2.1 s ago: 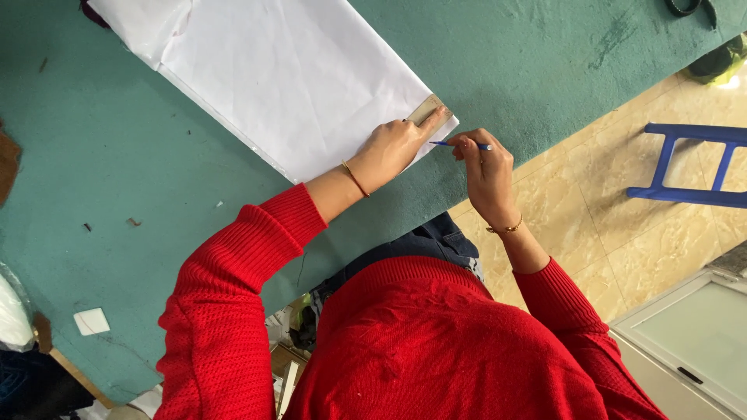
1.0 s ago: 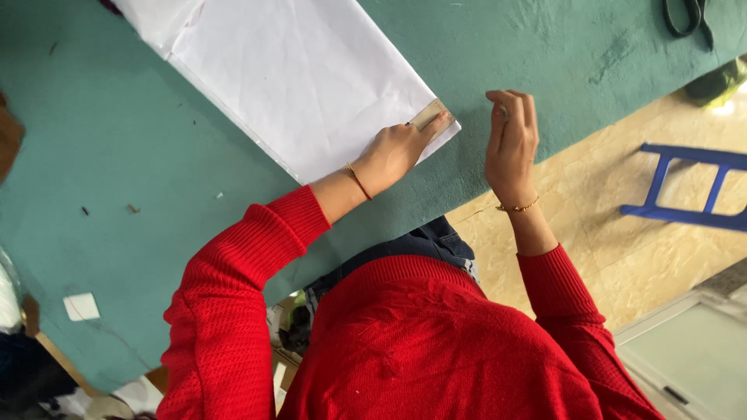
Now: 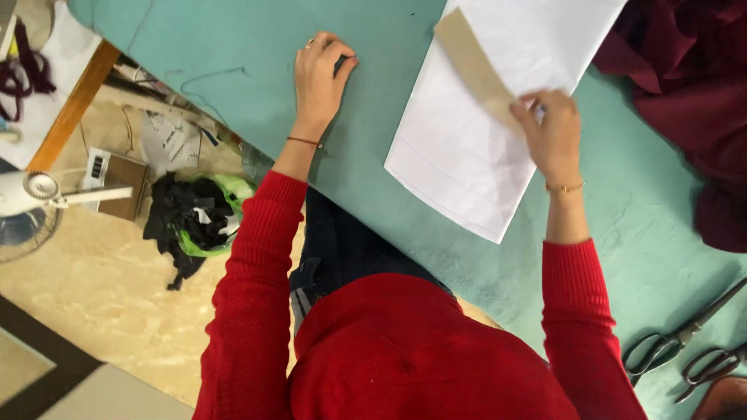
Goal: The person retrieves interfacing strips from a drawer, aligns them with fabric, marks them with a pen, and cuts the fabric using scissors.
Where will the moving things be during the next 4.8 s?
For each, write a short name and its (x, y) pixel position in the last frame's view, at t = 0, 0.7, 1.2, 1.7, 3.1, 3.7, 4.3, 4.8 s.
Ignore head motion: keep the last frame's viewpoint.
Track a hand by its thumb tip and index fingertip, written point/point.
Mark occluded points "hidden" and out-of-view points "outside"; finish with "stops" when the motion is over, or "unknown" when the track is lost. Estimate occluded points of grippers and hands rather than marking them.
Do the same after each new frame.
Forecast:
blue pen: (542, 107) (390, 76) (298, 47) (271, 53) outside outside hidden hidden
curved beige pattern strip: (481, 72) (514, 83) stops
large black-handled tailor's shears: (682, 336) (682, 336) (682, 336) (682, 336) (682, 336) (682, 336) (682, 336) (728, 383)
left hand: (354, 56)/(350, 58) (341, 62)/(337, 58) (276, 65)/(286, 62) (237, 55)/(237, 43) (536, 262)/(534, 218) (423, 247)/(418, 242) (340, 234)/(331, 231) (515, 267)/(519, 244)
right hand: (513, 110)/(522, 103) (442, 61)/(411, 72) (332, 22)/(318, 46) (299, 41)/(284, 50) outside (380, 242)/(374, 228) (425, 409)/(422, 402) (640, 347)/(688, 349)

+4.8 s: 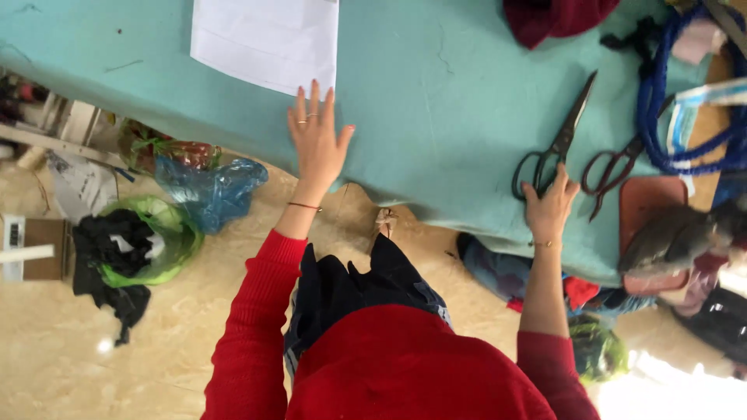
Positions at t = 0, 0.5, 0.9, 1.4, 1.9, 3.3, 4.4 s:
folded white fabric: (266, 37) (266, 37) (266, 37) (266, 37) (266, 37) (291, 13) (289, 11)
large black-handled tailor's shears: (560, 145) (552, 138) (402, 52) (383, 29) (362, 29) (345, 28) (344, 44)
left hand: (349, 125)/(330, 91) (328, 119)/(324, 116) (318, 104)/(322, 115) (309, 92)/(328, 100) (325, 89)/(336, 101) (328, 91)/(337, 102) (329, 95)/(336, 102)
right hand: (526, 186)/(560, 165) (549, 179)/(575, 155) (444, 99)/(433, 106) (443, 53)/(439, 111) (419, 67)/(394, 86) (398, 72)/(381, 94) (391, 86)/(388, 109)

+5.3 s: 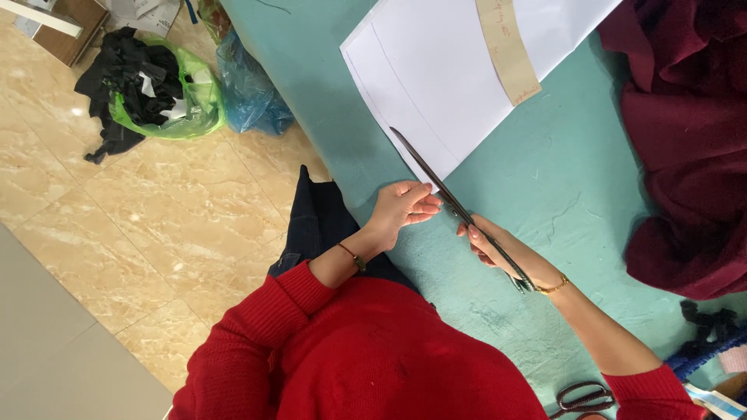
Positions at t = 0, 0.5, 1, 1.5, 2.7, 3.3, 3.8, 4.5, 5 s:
folded white fabric: (465, 68) (464, 65) (464, 64) (465, 58) (471, 35) (470, 24) (469, 19) (471, 54) (471, 54)
large black-handled tailor's shears: (467, 219) (462, 214) (450, 201) (451, 205) (422, 177) (412, 168) (402, 150) (401, 149) (538, 231)
thin white fabric offcut: hidden hidden hidden hidden (400, 166) (392, 159) (387, 150) (384, 147) (436, 205)
left hand: (431, 186)/(432, 192) (430, 188)/(431, 194) (429, 189)/(430, 196) (424, 190)/(424, 197) (418, 194)/(418, 203) (414, 196)/(413, 206) (412, 199)/(410, 209) (416, 205)/(414, 211) (455, 243)/(458, 236)
right hand: (466, 225)/(463, 240) (462, 221)/(460, 236) (451, 205)/(452, 225) (450, 209)/(458, 232) (422, 183)/(425, 206) (410, 173)/(416, 197) (399, 159)/(406, 184) (397, 152)/(407, 180) (547, 248)/(513, 245)

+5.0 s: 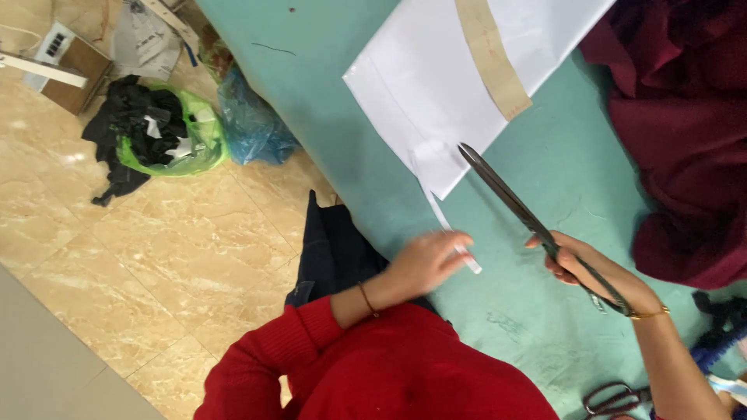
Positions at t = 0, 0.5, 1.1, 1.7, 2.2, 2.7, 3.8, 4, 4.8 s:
large black-handled tailor's shears: (545, 236) (546, 232) (525, 226) (523, 224) (519, 222) (511, 218) (496, 209) stops
left hand: (467, 254)/(468, 247) (445, 235)/(446, 188) (444, 231)/(447, 189) (444, 232)/(447, 189) (443, 232)/(447, 190) (443, 232)/(448, 190) (443, 233)/(446, 190) (443, 233)/(446, 190) (394, 131)/(376, 92)
right hand: (555, 251)/(522, 251) (555, 246)/(526, 241) (525, 240)/(515, 239) (522, 238)/(514, 236) (517, 234)/(516, 242) (505, 230)/(513, 243) (491, 214)/(499, 233) stops

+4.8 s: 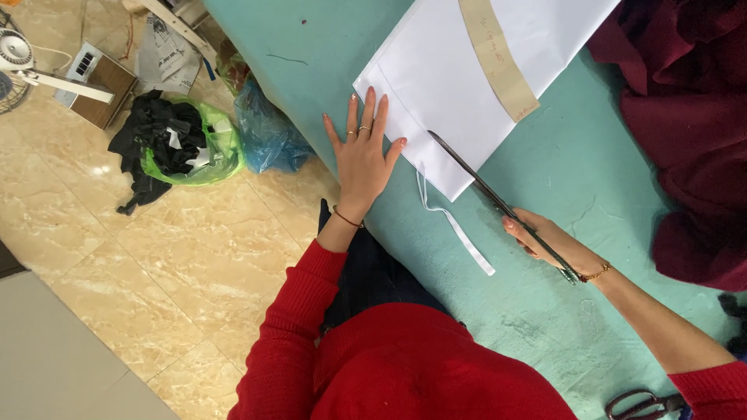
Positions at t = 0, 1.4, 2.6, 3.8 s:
large black-handled tailor's shears: (507, 211) (478, 192) (456, 177) (439, 161)
right hand: (503, 218)/(510, 236) (471, 197)/(482, 218) (443, 178)/(457, 201) (427, 159)/(439, 186)

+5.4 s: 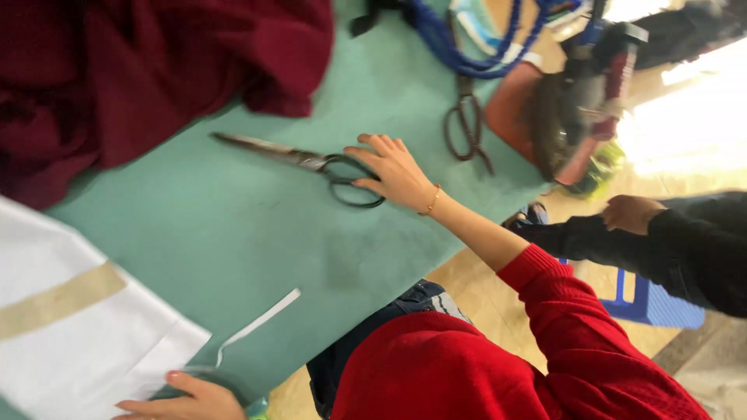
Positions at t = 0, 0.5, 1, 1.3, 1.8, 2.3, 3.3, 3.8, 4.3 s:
folded white fabric: (76, 327) (76, 327) (76, 327) (76, 327) (76, 327) (76, 327) (28, 316) outside (59, 280)
brown-handled scissors: (466, 107) (466, 107) (466, 107) (457, 95) (415, 100) (368, 85) hidden hidden (224, 269)
thin white fabric offcut: (257, 323) (257, 323) (257, 323) (257, 323) (257, 323) (260, 322) outside hidden hidden
right hand: (356, 181)/(350, 148) (610, 59)/(652, 35) (498, 109)/(512, 73) (453, 145)/(462, 120) (429, 142)/(433, 132) (356, 129)/(354, 108) (156, 393)/(146, 373) (140, 391)/(130, 374) (150, 334)/(144, 312)

